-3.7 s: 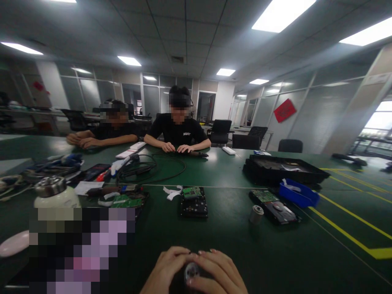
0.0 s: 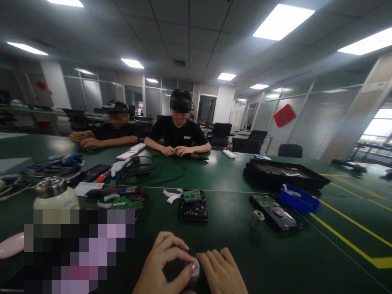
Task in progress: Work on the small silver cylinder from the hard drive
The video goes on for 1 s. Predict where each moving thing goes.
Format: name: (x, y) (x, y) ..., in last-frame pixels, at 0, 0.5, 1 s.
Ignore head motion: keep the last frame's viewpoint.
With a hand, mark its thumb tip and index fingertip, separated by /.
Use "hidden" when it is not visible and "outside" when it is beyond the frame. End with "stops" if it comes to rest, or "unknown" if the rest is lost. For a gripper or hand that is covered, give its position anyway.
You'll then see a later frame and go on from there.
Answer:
left hand: (192, 265)/(195, 265) (173, 241)/(175, 239) (189, 263)/(192, 259)
right hand: (183, 289)/(197, 265) outside/(191, 271) outside/(191, 272)

